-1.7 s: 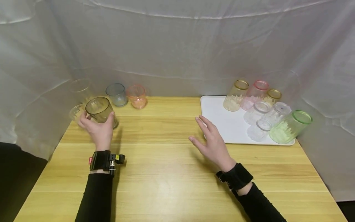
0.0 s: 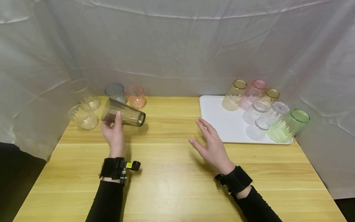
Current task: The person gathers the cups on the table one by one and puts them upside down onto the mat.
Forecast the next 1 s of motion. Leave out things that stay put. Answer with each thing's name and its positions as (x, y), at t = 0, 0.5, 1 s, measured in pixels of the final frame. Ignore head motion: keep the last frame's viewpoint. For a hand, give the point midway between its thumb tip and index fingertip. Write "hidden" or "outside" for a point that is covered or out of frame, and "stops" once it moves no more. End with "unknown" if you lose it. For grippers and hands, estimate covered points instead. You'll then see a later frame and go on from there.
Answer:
tall smoky gray cup: (124, 114) (145, 116) hidden
left hand: (118, 113) (137, 114) unknown

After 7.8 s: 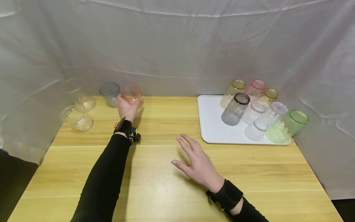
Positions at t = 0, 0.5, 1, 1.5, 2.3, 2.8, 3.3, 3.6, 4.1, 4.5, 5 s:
short pink transparent cup: (131, 95) (132, 95) (133, 96) (135, 98) (160, 109) (171, 117) (172, 120) (174, 121) (197, 113) (213, 111) (224, 120)
left hand: (132, 96) (132, 95) (133, 95) (135, 98) (153, 109) (167, 118) (167, 121) (168, 121) (161, 117) (144, 112) (137, 114)
right hand: (176, 149) (178, 149) (179, 146) (183, 137) (184, 121) (181, 121) (178, 125) (180, 124) (200, 113) (215, 107) (223, 113)

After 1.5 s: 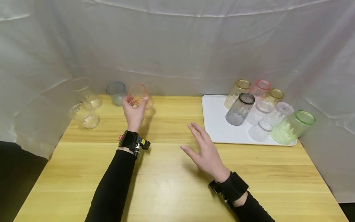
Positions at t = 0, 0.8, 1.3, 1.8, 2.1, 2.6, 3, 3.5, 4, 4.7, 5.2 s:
short pink transparent cup: (140, 97) (165, 108) (175, 116) (177, 119) (178, 119) (202, 112) (217, 111) (228, 119) (235, 128) (238, 130) (239, 130)
left hand: (140, 97) (158, 108) (171, 116) (172, 120) (172, 120) (166, 116) (149, 111) (143, 112) (140, 114) unknown
right hand: (187, 135) (188, 120) (185, 120) (182, 123) (184, 123) (205, 112) (220, 107) (228, 113) (234, 119) (238, 122) (237, 122)

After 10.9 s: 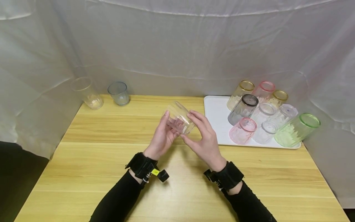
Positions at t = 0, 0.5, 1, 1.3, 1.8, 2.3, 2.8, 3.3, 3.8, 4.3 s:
short clear cup: (181, 118) (185, 118) (198, 106) (209, 96) (211, 92) (213, 95) (214, 98) stops
left hand: (174, 109) (179, 114) (175, 114) (164, 108) (153, 105) (148, 105) (148, 105) (147, 105) (144, 104) unknown
right hand: (186, 125) (189, 123) (204, 110) (214, 96) (215, 86) (214, 87) (216, 90) (216, 91) (216, 88) unknown

